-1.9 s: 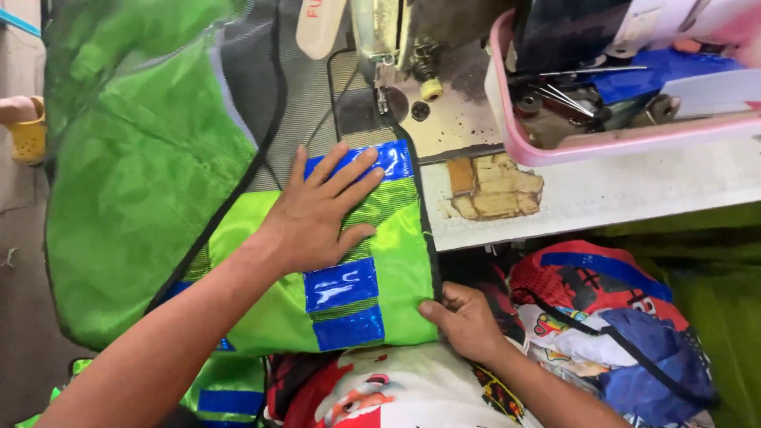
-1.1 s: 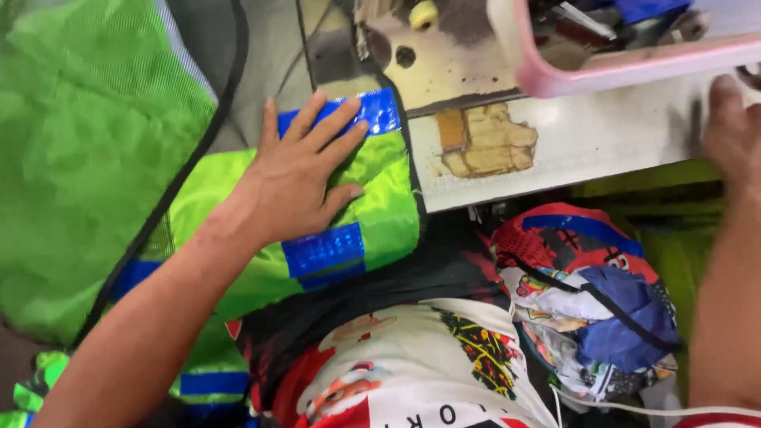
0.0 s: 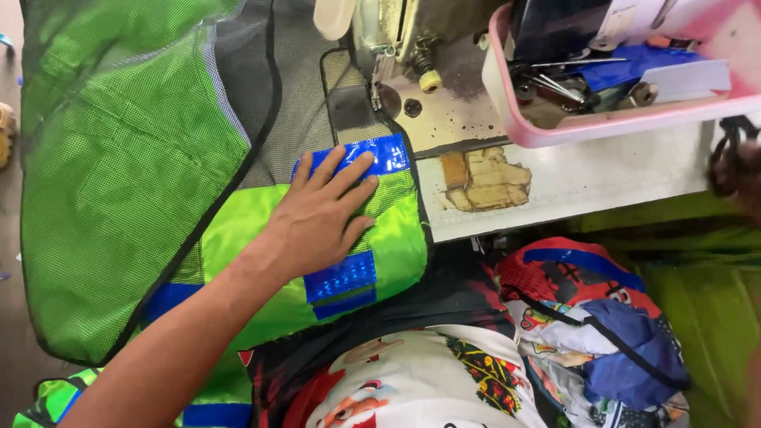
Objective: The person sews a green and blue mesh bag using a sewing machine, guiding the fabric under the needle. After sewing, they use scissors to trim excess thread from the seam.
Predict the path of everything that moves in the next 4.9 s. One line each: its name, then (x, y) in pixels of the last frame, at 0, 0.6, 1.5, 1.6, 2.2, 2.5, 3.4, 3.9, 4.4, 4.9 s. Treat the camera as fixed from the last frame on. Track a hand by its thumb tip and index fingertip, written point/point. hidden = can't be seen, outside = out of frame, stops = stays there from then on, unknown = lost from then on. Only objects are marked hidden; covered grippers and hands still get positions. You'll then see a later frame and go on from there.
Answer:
green and blue mesh bag: (226, 181) (248, 189) (241, 184) (240, 185) (242, 182) stops
large black scissors: hidden (502, 313) (477, 300) stops
left hand: (371, 220)/(376, 181) (407, 194)/(430, 196) (404, 181)/(414, 190) (407, 181)/(411, 192) (410, 180)/(415, 190) (403, 172)/(418, 182) (395, 166)/(419, 179) (405, 167)/(417, 175) stops

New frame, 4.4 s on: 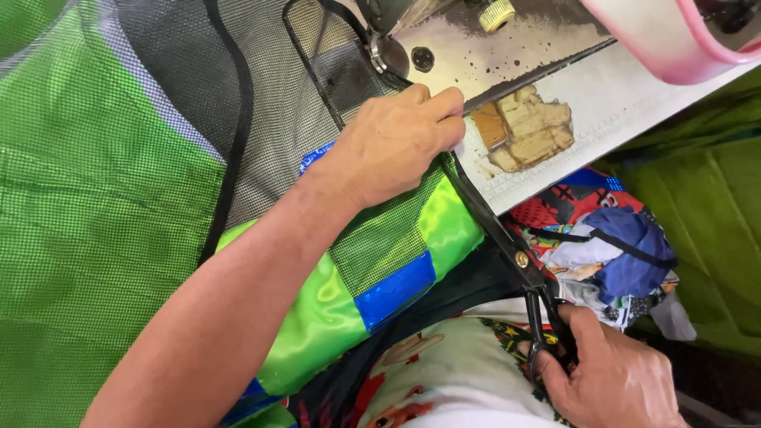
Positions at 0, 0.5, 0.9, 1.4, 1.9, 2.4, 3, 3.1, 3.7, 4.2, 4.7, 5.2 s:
large black scissors: (521, 260) (517, 263) (518, 266) (515, 261) (513, 258) (511, 257) (509, 256) (509, 257) (509, 252) (508, 246) (506, 238) (506, 238)
left hand: (417, 138)/(436, 144) (418, 137)/(438, 140) (420, 136)/(438, 138) (404, 131)/(437, 128) (398, 126)/(429, 131) (400, 128)/(429, 129) (406, 122)/(430, 124) (408, 121)/(431, 123) (416, 119)/(429, 126) (401, 122)/(428, 122) (406, 113)/(425, 120) (423, 112)/(432, 101)
right hand: (544, 358)/(567, 310) (540, 360)/(555, 324) (539, 359)/(548, 329) (534, 353)/(551, 321) (535, 350)/(552, 312) (529, 345)/(547, 310) (527, 343)/(546, 306) (526, 342)/(546, 305) (521, 335)/(548, 298) (513, 327)/(545, 294) (516, 320)/(541, 288) (516, 320)/(539, 294)

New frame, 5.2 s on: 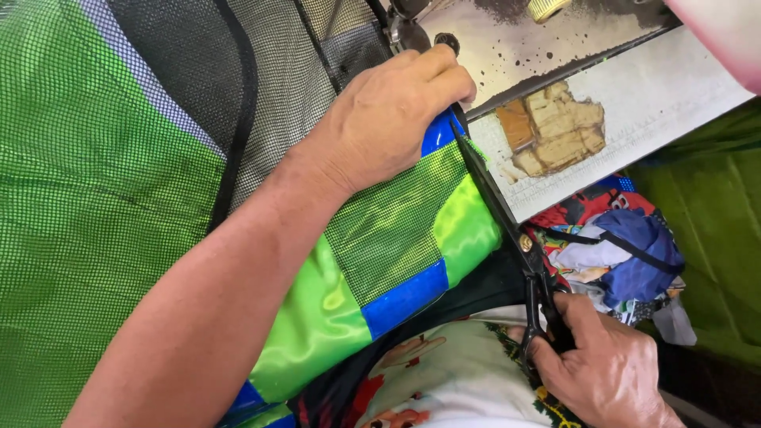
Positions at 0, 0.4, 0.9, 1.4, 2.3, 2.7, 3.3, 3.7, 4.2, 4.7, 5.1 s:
green and blue mesh bag: (224, 208) (221, 203) (218, 205) (223, 197) (218, 198) (220, 199) (219, 200) (219, 202) (220, 201) (221, 201) (241, 216)
large black scissors: (524, 245) (527, 244) (527, 233) (526, 234) (520, 224) (525, 219) (521, 215) (521, 214) (518, 208) (545, 214) (593, 213)
left hand: (453, 111)/(464, 100) (425, 90)/(458, 80) (417, 76)/(444, 79) (413, 71)/(441, 71) (401, 86)/(431, 86) (401, 85)/(429, 78) (395, 83)/(429, 80) (394, 81)/(426, 80) (395, 84)/(432, 73) (405, 92)/(437, 82) (434, 110)/(447, 95)
right hand: (531, 333)/(557, 307) (529, 334)/(563, 309) (530, 324)/(562, 298) (543, 330)/(558, 307) (525, 315)/(553, 299) (528, 312)/(558, 290) (533, 311)/(560, 287) (528, 310)/(553, 283) (517, 304)/(558, 284) (549, 302)/(552, 298) (602, 290)/(602, 289)

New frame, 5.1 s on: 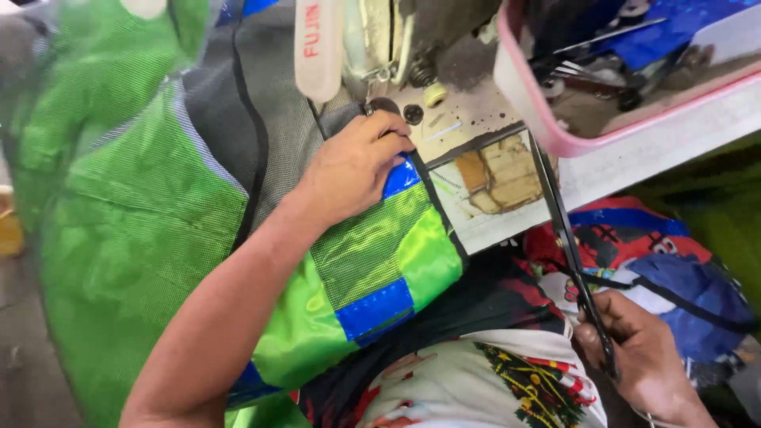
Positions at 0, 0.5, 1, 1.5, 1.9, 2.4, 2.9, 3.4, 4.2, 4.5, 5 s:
green and blue mesh bag: (244, 226) (243, 230) (243, 230) (243, 230) (239, 243) (244, 247) (238, 242) (249, 241) (250, 240) (257, 233) (253, 230)
large black scissors: (568, 250) (572, 238) (640, 182) (639, 138) (609, 131) (633, 144) (590, 279) (553, 283) (557, 295) (567, 305) (564, 311)
left hand: (398, 155)/(409, 143) (496, 189)/(473, 128) (552, 243)/(528, 178) (618, 315)/(627, 267) (467, 268)/(454, 232) (468, 276)/(465, 247) (431, 176)/(429, 169) (478, 265)/(466, 223) (461, 248)/(450, 210) stops
right hand: (574, 325)/(576, 324) (624, 313)/(600, 312) (669, 256)/(660, 257) (629, 171)/(642, 167) (586, 121)/(606, 114) (612, 150)/(625, 154) (649, 331)/(639, 343) (629, 351)/(607, 353) (614, 390)/(614, 358) (607, 404)/(623, 362) (592, 404)/(619, 367)

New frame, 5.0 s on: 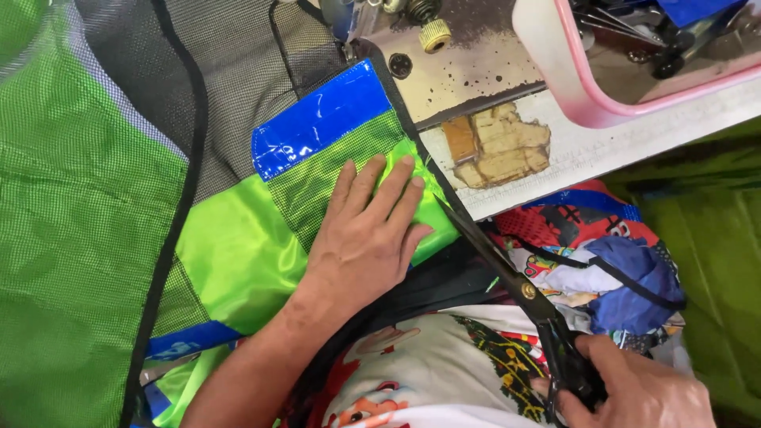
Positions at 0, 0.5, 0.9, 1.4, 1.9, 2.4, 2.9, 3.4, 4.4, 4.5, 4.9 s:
green and blue mesh bag: (196, 200) (195, 197) (190, 194) (189, 196) (188, 195) (187, 195) (184, 203) (193, 205) (229, 192) (226, 194) (223, 194)
large black scissors: (529, 292) (517, 291) (514, 288) (518, 291) (508, 285) (509, 284) (516, 289) (514, 309) (504, 297) (500, 297) (487, 299)
left hand: (430, 226)/(419, 181) (429, 226)/(416, 180) (426, 227)/(414, 180) (427, 229)/(414, 180) (426, 227)/(416, 181) (427, 228)/(415, 182) (403, 185)/(422, 173) (418, 180)/(425, 189) (447, 177)/(450, 176) (434, 180)/(442, 187) (444, 184)/(444, 176)
right hand: (549, 382)/(578, 347) (543, 374)/(559, 347) (516, 369)/(556, 351) (523, 370)/(560, 355) (526, 372)/(553, 347) (506, 369)/(551, 351) (532, 383)/(553, 363) (555, 355)/(561, 320) (578, 295)/(543, 288) (582, 299)/(552, 290) (582, 320)/(543, 327)

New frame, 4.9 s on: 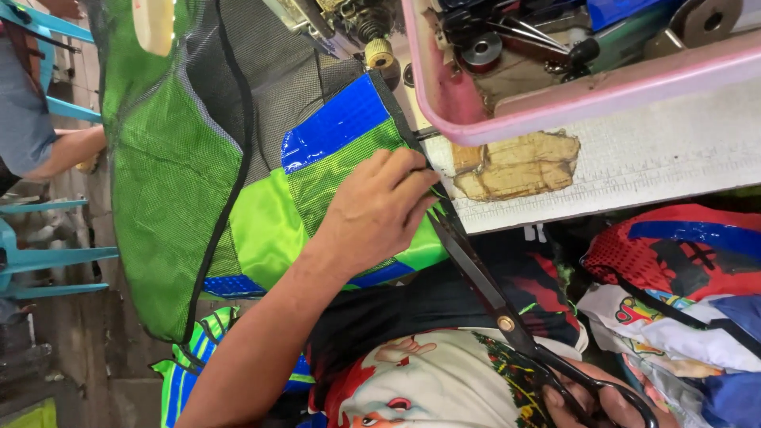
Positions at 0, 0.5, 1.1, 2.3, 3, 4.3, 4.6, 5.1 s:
green and blue mesh bag: (247, 180) (248, 177) (249, 180) (246, 181) (247, 187) (263, 168) stops
large black scissors: (505, 323) (496, 320) (495, 308) (482, 302) (490, 304) (468, 299) stops
left hand: (431, 192)/(430, 184) (402, 185)/(411, 190) (403, 167)/(413, 170) (390, 160)/(402, 160) (390, 168)/(404, 172) (399, 158)/(386, 180) (406, 176)/(385, 179) (404, 170)/(381, 179)
right hand: (613, 379)/(569, 373) (595, 371)/(529, 366) (594, 362)/(538, 341) (533, 349)/(526, 361) (552, 370)/(531, 367) (551, 362)/(509, 338) (541, 368)/(498, 337) (543, 358)/(499, 349)

